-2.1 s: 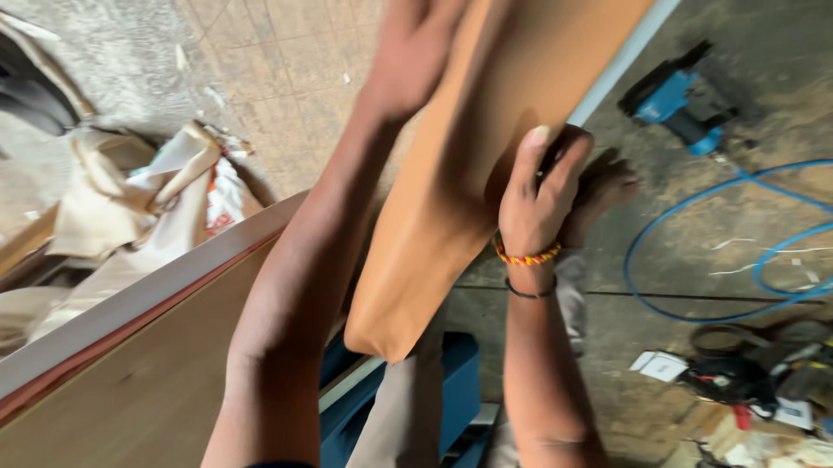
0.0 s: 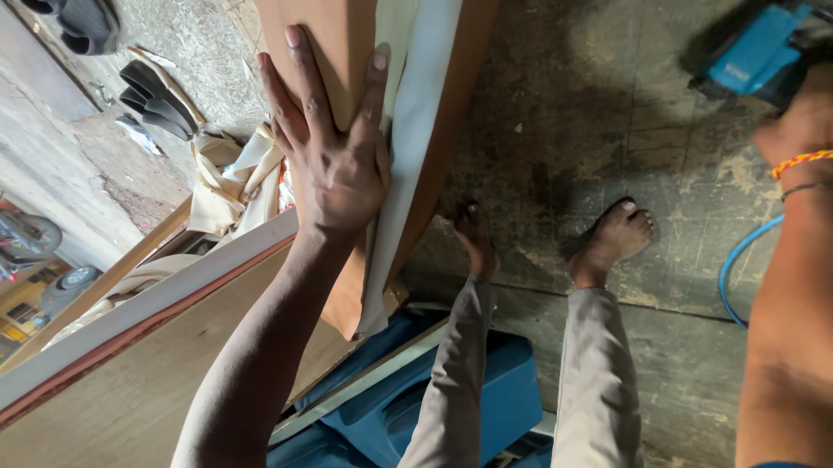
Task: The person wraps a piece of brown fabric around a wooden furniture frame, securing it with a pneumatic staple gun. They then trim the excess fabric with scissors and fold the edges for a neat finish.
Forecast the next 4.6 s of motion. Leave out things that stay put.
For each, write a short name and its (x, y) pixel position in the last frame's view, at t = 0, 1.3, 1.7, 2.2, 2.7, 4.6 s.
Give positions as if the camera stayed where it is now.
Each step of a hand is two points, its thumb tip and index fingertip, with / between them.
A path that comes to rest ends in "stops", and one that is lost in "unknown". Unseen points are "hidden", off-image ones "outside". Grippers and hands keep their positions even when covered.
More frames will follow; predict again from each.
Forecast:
blue pneumatic staple gun: hidden (437, 148) (495, 134) (716, 122) (710, 121) (688, 141)
brown fabric-covered wooden frame: (371, 117) (365, 153) (367, 168) (393, 144) (361, 67) (404, 189)
left hand: (362, 115)/(385, 61) (359, 127)/(319, 60) (353, 115)/(313, 50) (376, 120)/(331, 52) (390, 79)/outside unknown

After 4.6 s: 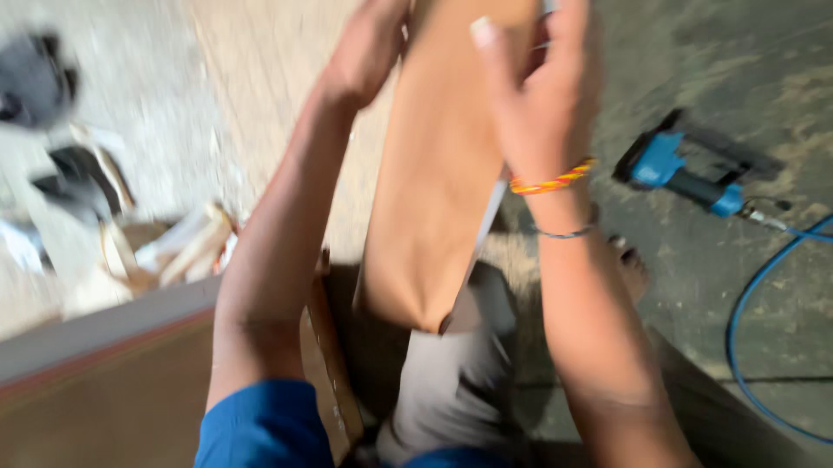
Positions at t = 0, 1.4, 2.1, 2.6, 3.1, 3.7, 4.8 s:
brown fabric-covered wooden frame: (449, 149) (419, 151) (412, 143) (435, 169) (453, 127) (401, 127) (416, 93)
right hand: (489, 36)/(535, 2) (433, 257)/(439, 273) (435, 165)/(461, 185) (501, 142)/(490, 161) (495, 146)/(480, 155) (444, 146)/(432, 152) (438, 138)/(450, 160)

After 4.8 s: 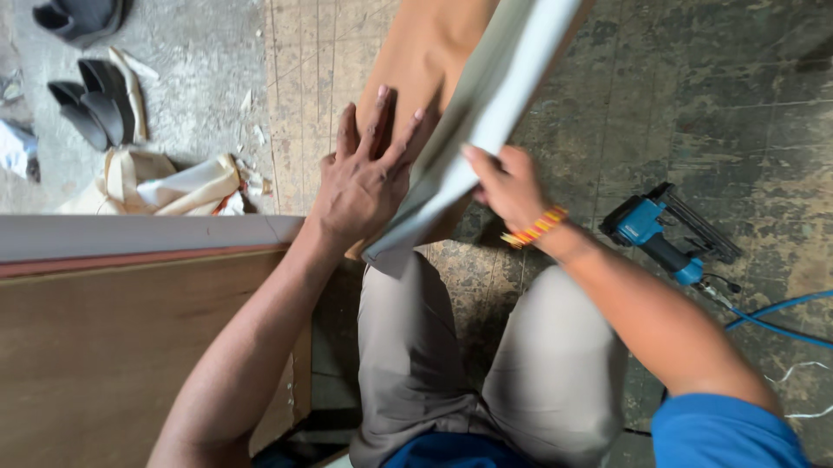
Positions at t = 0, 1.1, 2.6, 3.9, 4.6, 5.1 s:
blue pneumatic staple gun: (664, 234) (636, 195) (599, 143) (421, 287) stops
brown fabric-covered wooden frame: (456, 104) (453, 99) (449, 96) (452, 127) (439, 134) (439, 140)
left hand: (410, 174)/(423, 110) (432, 171)/(446, 113) (382, 205)/(383, 163) (399, 256)/(394, 251) (404, 270)/(403, 262) (412, 270)/(405, 260)
right hand: (463, 148)/(467, 171) (624, 227)/(644, 215) (579, 178)/(612, 152) (418, 282)/(414, 283) (416, 252)/(394, 245) (540, 174)/(545, 166)

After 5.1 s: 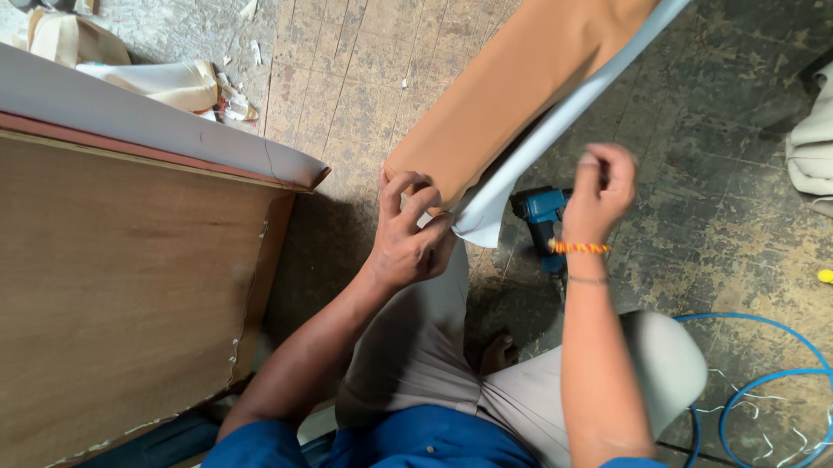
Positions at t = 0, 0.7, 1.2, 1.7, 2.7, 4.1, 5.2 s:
blue pneumatic staple gun: (544, 224) (569, 204) (523, 243) (516, 247) (541, 207) (599, 187) (590, 229)
brown fabric-covered wooden frame: (521, 104) (529, 89) (541, 78) (527, 89) (548, 68) (548, 59) (547, 89)
left hand: (448, 231)/(451, 217) (450, 223)/(451, 213) (451, 219)/(455, 214) (445, 226)/(442, 221) (469, 154)/(449, 89) (434, 171)/(435, 73) (447, 235)/(434, 154)
right hand: (573, 168)/(579, 162) (551, 211)/(563, 213) (515, 260)/(522, 250) (510, 265)/(510, 261) (518, 227)/(525, 220) (566, 190)/(596, 180) (621, 60)/(586, 71)

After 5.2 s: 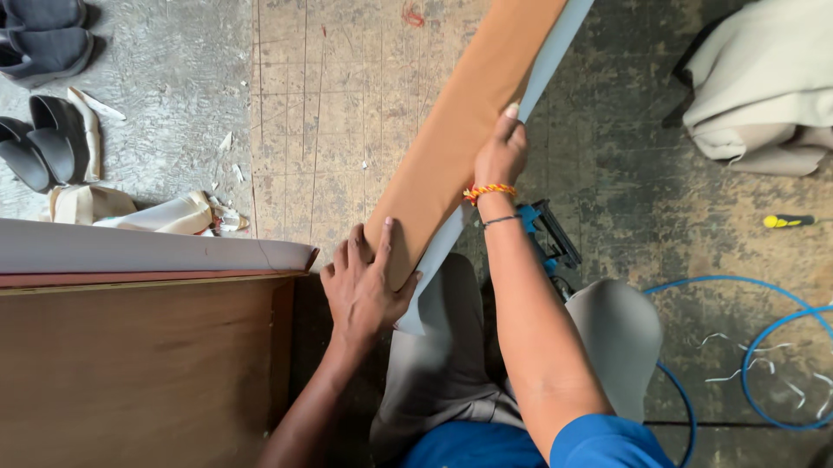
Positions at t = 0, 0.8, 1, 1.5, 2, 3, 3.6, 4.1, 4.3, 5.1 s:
blue pneumatic staple gun: (543, 238) (543, 238) (543, 238) (531, 236) (552, 163) (531, 154) (475, 164) (474, 189) (458, 195) (547, 161)
brown fabric-covered wooden frame: (462, 143) (469, 122) (456, 125) (442, 136) (436, 137) (433, 137) (429, 138) (422, 140) (427, 143) (451, 110)
left hand: (419, 275)/(388, 214) (475, 145)/(491, 105) (452, 155)/(481, 108) (428, 155)/(462, 119) (421, 153)/(454, 121) (427, 139)/(435, 78) (403, 144)/(419, 70) (397, 177)/(377, 128) (400, 179)/(379, 129) (427, 73)/(391, 44)
right hand: (510, 107)/(493, 120) (490, 116)/(474, 110) (502, 134)/(491, 143) (528, 248)/(534, 246) (517, 196)/(522, 190) (496, 186)/(498, 189) (463, 198)/(467, 194) (463, 222)/(467, 224) (453, 227)/(458, 225) (512, 184)/(518, 176)

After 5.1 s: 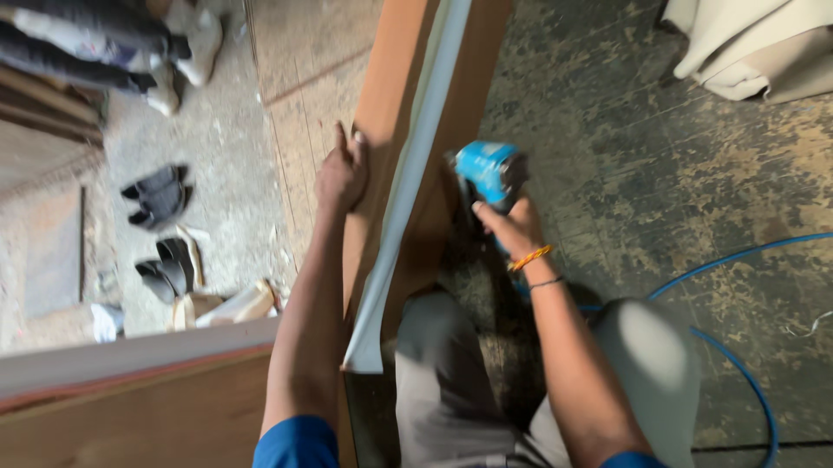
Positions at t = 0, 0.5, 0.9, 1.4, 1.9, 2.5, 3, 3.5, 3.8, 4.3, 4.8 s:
blue pneumatic staple gun: (488, 178) (446, 146) (464, 128) (452, 135) (647, 197) (681, 249) stops
brown fabric-covered wooden frame: (410, 156) (408, 174) (408, 187) (404, 186) (411, 131) (405, 173) (427, 151) (411, 150) (401, 167) (387, 192) (372, 192)
left hand: (369, 137)/(343, 122) (377, 102)/(366, 74) (406, 140)/(394, 93) (406, 149)/(388, 92) (419, 140)/(396, 95) (405, 145)/(374, 104) (410, 161)/(391, 126) (411, 172)/(405, 168) (405, 176)/(392, 171) (377, 335)/(345, 313) (339, 337)/(332, 332)
right hand: (478, 206)/(485, 196) (446, 176)/(450, 169) (467, 168)/(471, 170) (463, 169)/(463, 160) (640, 217)/(652, 191) (596, 223)/(613, 214) (451, 120)/(437, 124) (399, 112)/(415, 128) (408, 145)/(405, 130) (390, 124)/(379, 106) (379, 121)/(370, 101)

